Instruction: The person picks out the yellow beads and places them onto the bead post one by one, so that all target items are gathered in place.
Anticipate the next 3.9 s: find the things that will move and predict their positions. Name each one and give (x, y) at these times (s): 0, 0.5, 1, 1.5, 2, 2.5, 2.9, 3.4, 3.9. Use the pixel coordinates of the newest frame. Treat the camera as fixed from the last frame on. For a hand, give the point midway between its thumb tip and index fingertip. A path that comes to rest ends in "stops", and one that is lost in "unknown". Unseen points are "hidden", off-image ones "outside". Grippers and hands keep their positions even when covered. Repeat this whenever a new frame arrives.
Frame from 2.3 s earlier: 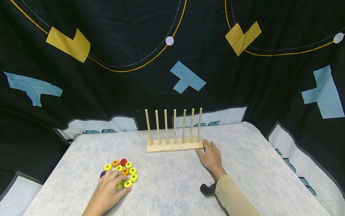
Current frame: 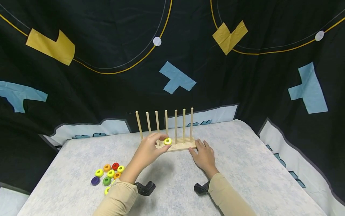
yellow bead: (168, 141) (179, 127) (188, 114) (193, 107) (194, 106) (194, 106) (195, 107) (196, 108) (190, 137)
left hand: (165, 141) (176, 128) (183, 114) (188, 107) stops

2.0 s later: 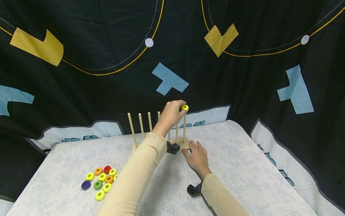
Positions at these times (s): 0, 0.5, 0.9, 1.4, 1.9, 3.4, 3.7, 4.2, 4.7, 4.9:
yellow bead: (185, 107) (185, 108) (185, 109) (185, 110) (184, 142) stops
left hand: (182, 107) (183, 107) (183, 109) (183, 110) (183, 109) (129, 150) (114, 162) (118, 178) (119, 180) (119, 182)

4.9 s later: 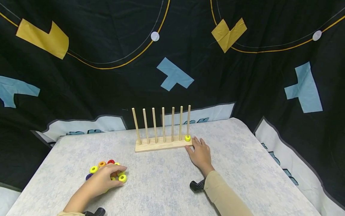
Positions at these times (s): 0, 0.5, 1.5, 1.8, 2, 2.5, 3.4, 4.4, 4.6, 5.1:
yellow bead: (122, 178) (123, 178) (131, 177) (131, 177) (131, 177) (132, 177) (137, 170) (160, 146) (165, 139) (179, 122)
left hand: (123, 176) (123, 176) (131, 177) (132, 177) (132, 177) (133, 177) (137, 169) (160, 146) (165, 139) (178, 122)

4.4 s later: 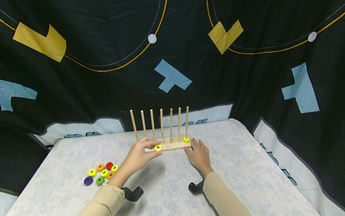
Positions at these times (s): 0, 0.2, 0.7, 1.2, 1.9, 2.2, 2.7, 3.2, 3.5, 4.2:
yellow bead: (158, 148) (163, 140) (177, 123) (185, 112) (188, 104) (188, 104) (188, 107) (187, 109) (186, 137) (186, 137)
left hand: (158, 147) (163, 140) (176, 124) (184, 112) (186, 104) (186, 105) (186, 106) (186, 108) (186, 107) (175, 124)

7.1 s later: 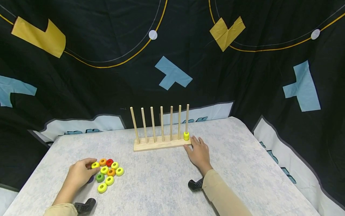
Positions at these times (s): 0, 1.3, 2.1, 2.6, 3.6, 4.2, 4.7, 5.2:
yellow bead: (95, 165) (134, 138) (160, 125) (175, 113) (187, 102) (188, 104) stops
left hand: (95, 163) (134, 138) (160, 126) (174, 113) (186, 102) (186, 103) stops

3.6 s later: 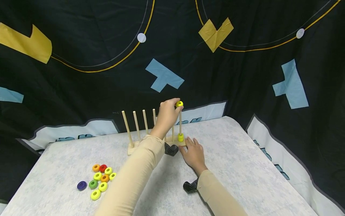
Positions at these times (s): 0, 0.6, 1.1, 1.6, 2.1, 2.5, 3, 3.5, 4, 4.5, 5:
yellow bead: (180, 104) (180, 105) (181, 107) (181, 107) (181, 132) stops
left hand: (178, 104) (178, 104) (178, 106) (178, 106) (178, 105) (175, 115) (143, 147) (100, 175) (96, 192) stops

